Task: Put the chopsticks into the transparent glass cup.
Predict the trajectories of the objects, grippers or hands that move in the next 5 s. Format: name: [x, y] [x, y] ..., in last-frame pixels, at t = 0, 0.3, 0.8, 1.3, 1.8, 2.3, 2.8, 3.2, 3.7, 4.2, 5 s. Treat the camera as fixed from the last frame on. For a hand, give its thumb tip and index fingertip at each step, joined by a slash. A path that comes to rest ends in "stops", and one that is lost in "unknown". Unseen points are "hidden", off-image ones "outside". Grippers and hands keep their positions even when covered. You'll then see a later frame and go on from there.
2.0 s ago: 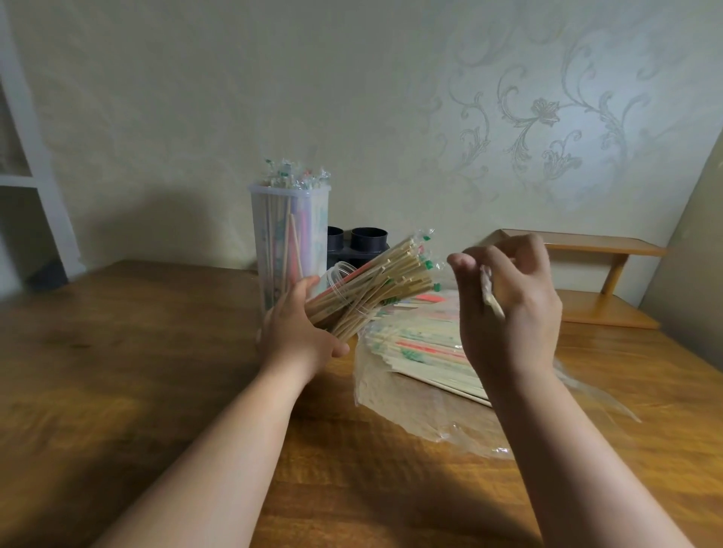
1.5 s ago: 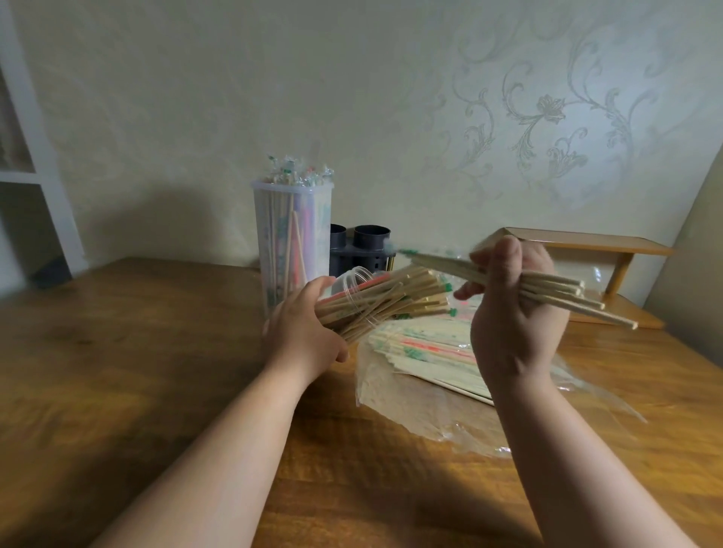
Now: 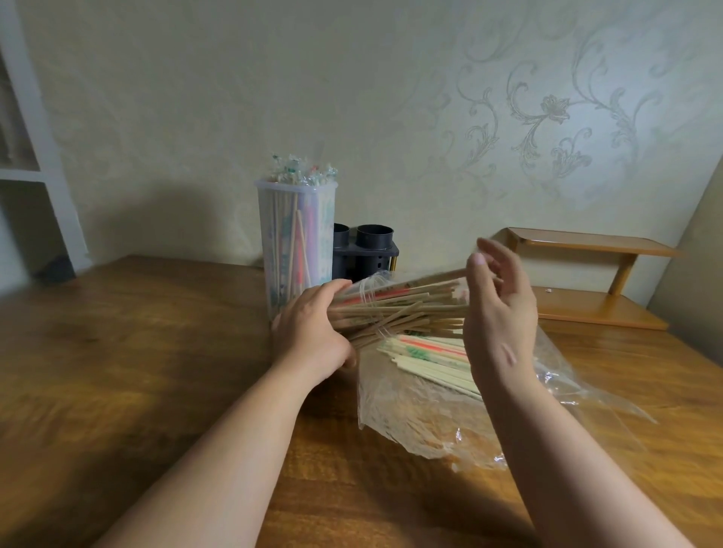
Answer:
transparent glass cup: [347, 318] [346, 315] [341, 311] [336, 303] stops
clear plastic bag of chopsticks: [455, 376] [455, 376] [455, 376] [455, 376] [455, 376] [476, 366] [475, 358] stops
bunch of wooden chopsticks with a teal-printed wrapper: [418, 292] [396, 293] hidden hidden hidden hidden hidden hidden hidden hidden hidden
left hand: [352, 354]/[346, 275] [350, 352]/[343, 274] [354, 341]/[334, 271] [355, 338]/[320, 272] [358, 336]/[321, 272] [359, 337]/[325, 272] [359, 336]/[324, 271] [361, 338]/[326, 271] stops
right hand: [480, 254]/[474, 236] [443, 266]/[427, 252] [464, 257]/[463, 251] [458, 290]/[453, 308] [430, 378]/[433, 403] [414, 426]/[442, 414] [408, 381]/[413, 370] [421, 378]/[423, 361] [438, 370]/[434, 375] [435, 376]/[432, 366] [425, 355]/[425, 314]

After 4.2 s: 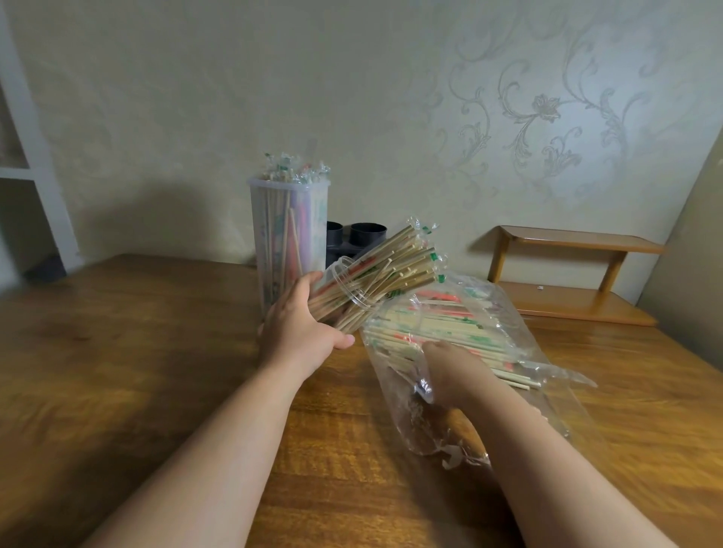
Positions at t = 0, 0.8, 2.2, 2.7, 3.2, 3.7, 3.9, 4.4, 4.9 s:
transparent glass cup: [331, 302] [331, 302] [332, 306] [335, 310] stops
clear plastic bag of chopsticks: [470, 355] [468, 352] [448, 373] stops
bunch of bare wooden chopsticks: [458, 365] [470, 368] [475, 295] [492, 258] [463, 280] [428, 287] [419, 288] [394, 290] [382, 288]
left hand: [355, 337]/[321, 269] [356, 338]/[321, 269] [350, 348]/[325, 272] [350, 352]/[334, 275] [352, 352]/[336, 276] [351, 356]/[339, 274] [349, 354]/[340, 275] stops
right hand: [427, 372]/[425, 362] [417, 351]/[417, 311] [476, 242]/[478, 275] [511, 232]/[480, 239] [499, 236]/[464, 269] [413, 257]/[419, 266] [458, 258]/[437, 269] [456, 256]/[439, 240] [462, 254]/[448, 235]

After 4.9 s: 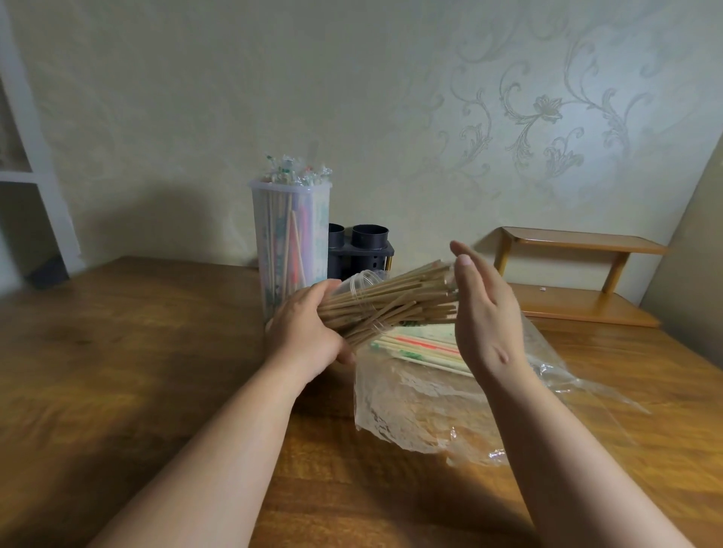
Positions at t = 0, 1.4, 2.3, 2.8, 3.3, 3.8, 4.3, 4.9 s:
clear plastic bag of chopsticks: [452, 376] [465, 358] [477, 358] [477, 359] [474, 357] [474, 356] [473, 357] [450, 376]
bunch of wooden chopsticks with a green-tipped wrapper: hidden hidden hidden [464, 368] [473, 386] [476, 391] [492, 392] [493, 323]
left hand: [351, 353]/[340, 278] [348, 347]/[324, 274] stops
right hand: [465, 256]/[450, 237] [424, 376]/[409, 364] [418, 359]/[414, 356] [421, 366]/[425, 369] [419, 363]/[422, 370] [423, 368]/[423, 374] [429, 358]/[428, 362] [439, 324]/[461, 324]

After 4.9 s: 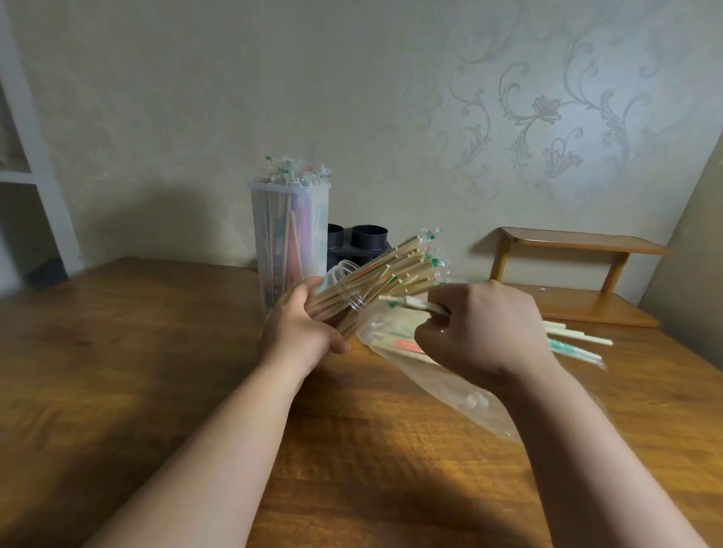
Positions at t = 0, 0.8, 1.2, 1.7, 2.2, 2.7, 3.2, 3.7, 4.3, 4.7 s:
transparent glass cup: [328, 307] [330, 308] [336, 318] [340, 318] [339, 318] [342, 317] [344, 318] [346, 319] [330, 305] [327, 303]
bunch of wooden chopsticks with a green-tipped wrapper: [491, 323] [473, 288] [490, 290] [504, 286] [448, 287] [423, 290] [400, 293] [386, 300] hidden hidden
left hand: [345, 348]/[322, 274] [346, 348]/[327, 274] [348, 360]/[343, 279] [348, 354]/[343, 278] [349, 361]/[345, 281] [351, 359]/[347, 279] [350, 361]/[346, 280] [369, 364]/[353, 282] [355, 334]/[318, 275] [355, 328]/[312, 275]
right hand: [437, 325]/[460, 324] [449, 250]/[454, 261] [501, 239]/[456, 268] [547, 242]/[499, 273] [449, 250]/[464, 256] [447, 259]/[465, 248] [462, 257]/[444, 239] [429, 281]/[407, 271] [450, 290]/[439, 298] [417, 364]/[422, 393]

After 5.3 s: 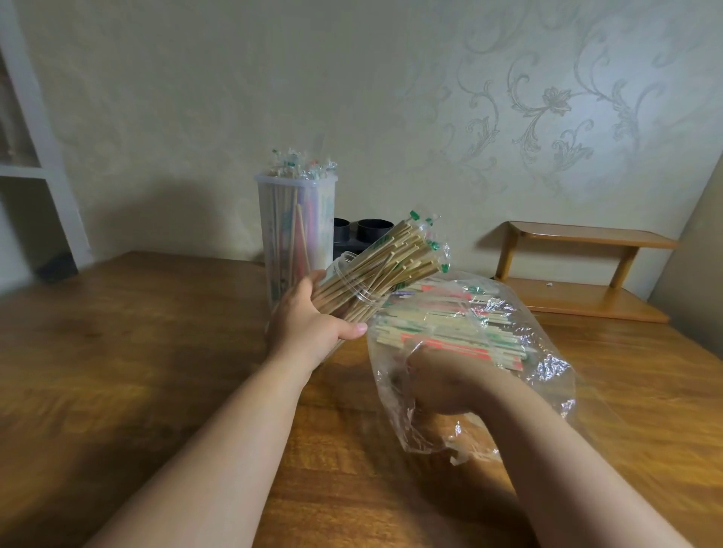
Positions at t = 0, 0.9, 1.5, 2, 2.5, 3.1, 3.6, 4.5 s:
clear plastic bag of chopsticks: [471, 355] [480, 354] [479, 353] [477, 352] [478, 351] [462, 350] [450, 370] [457, 370]
bunch of wooden chopsticks with a red-striped wrapper: hidden hidden [462, 354] [466, 367] [470, 362] [509, 355] [486, 296] [485, 272]
right hand: [415, 377]/[411, 380] [395, 347]/[402, 343] [404, 356]/[406, 356] [407, 356]/[411, 359] [423, 350]/[418, 352] [407, 329]/[429, 337] [433, 295]/[443, 299] [507, 245]/[466, 266]

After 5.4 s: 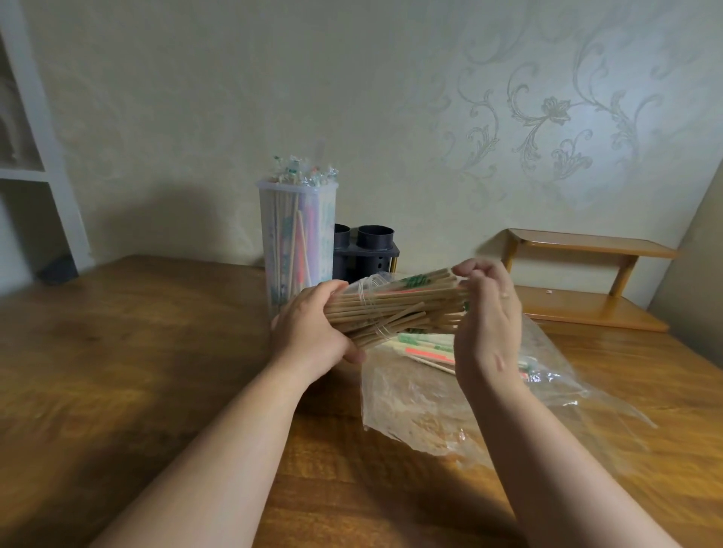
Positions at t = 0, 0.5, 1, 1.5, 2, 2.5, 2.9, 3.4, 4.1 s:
transparent glass cup: [345, 316] [343, 315] [338, 310] [333, 306] [334, 305] [335, 305] stops
clear plastic bag of chopsticks: [453, 379] [453, 379] [453, 379] [453, 379] [469, 367] [477, 354] [477, 356] [482, 359] [482, 362]
bunch of wooden chopsticks with a red-striped wrapper: [409, 294] [392, 293] [381, 275] [370, 267] [373, 268] [372, 267] [373, 267] [374, 267] [381, 270]
bunch of wooden chopsticks with a red-printed wrapper: hidden hidden hidden hidden hidden hidden hidden [459, 365] [476, 389]
left hand: [362, 349]/[345, 277] [360, 348]/[343, 278] [360, 344]/[336, 276] [355, 336]/[322, 274] [360, 338]/[325, 275] [359, 337]/[322, 274] [360, 338]/[322, 275] [359, 338]/[325, 277] [363, 342]/[334, 278]
right hand: [470, 276]/[453, 268] [442, 273]/[431, 247] [476, 262]/[464, 256] [449, 325]/[443, 346] [436, 388]/[415, 386] [396, 353]/[418, 379] [406, 361]/[423, 339] [428, 358]/[426, 361] [432, 374]/[431, 382]

